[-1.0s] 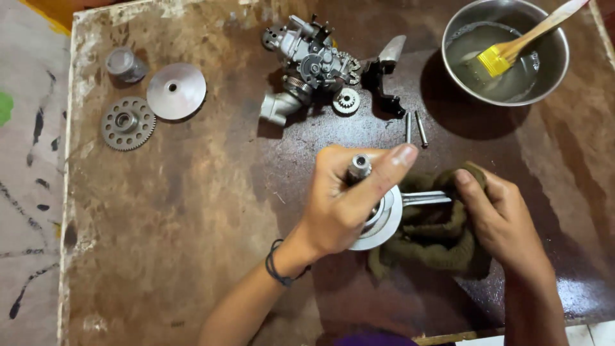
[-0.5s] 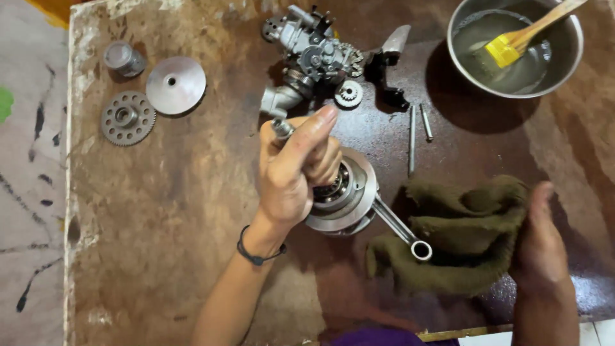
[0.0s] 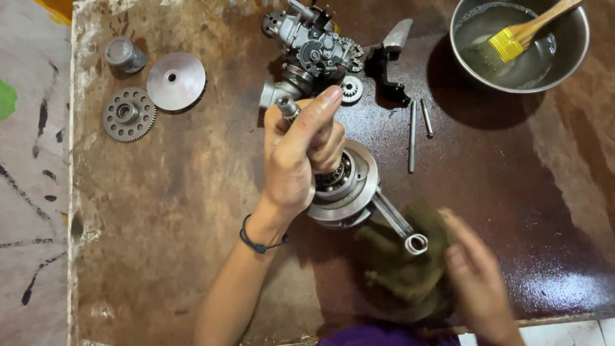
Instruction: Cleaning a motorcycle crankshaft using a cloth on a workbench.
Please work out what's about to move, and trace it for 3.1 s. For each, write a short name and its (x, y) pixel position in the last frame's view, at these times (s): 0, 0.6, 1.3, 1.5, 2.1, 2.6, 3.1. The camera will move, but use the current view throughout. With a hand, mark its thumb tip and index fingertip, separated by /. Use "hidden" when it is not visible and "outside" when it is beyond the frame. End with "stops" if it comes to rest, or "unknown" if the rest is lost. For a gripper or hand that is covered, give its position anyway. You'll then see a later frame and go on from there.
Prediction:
steel crankshaft with connecting rod: (342, 185) (300, 203) (287, 229) (265, 230) (278, 210) (324, 204) (363, 183)
olive green cloth: (408, 264) (385, 259) (359, 273) (332, 252) (337, 224) (360, 202) (369, 213)
left hand: (325, 98)/(304, 145) (207, 153)/(212, 193) (171, 217)/(190, 237) (170, 228)/(155, 218) (238, 230)/(238, 209) (288, 219)/(297, 198) (322, 203)/(324, 188)
right hand: (456, 253)/(436, 218) (413, 233)/(404, 204) (348, 236)/(332, 213) (339, 228)/(327, 210) (335, 206)/(326, 185) (358, 175)/(353, 151) (366, 234)/(386, 182)

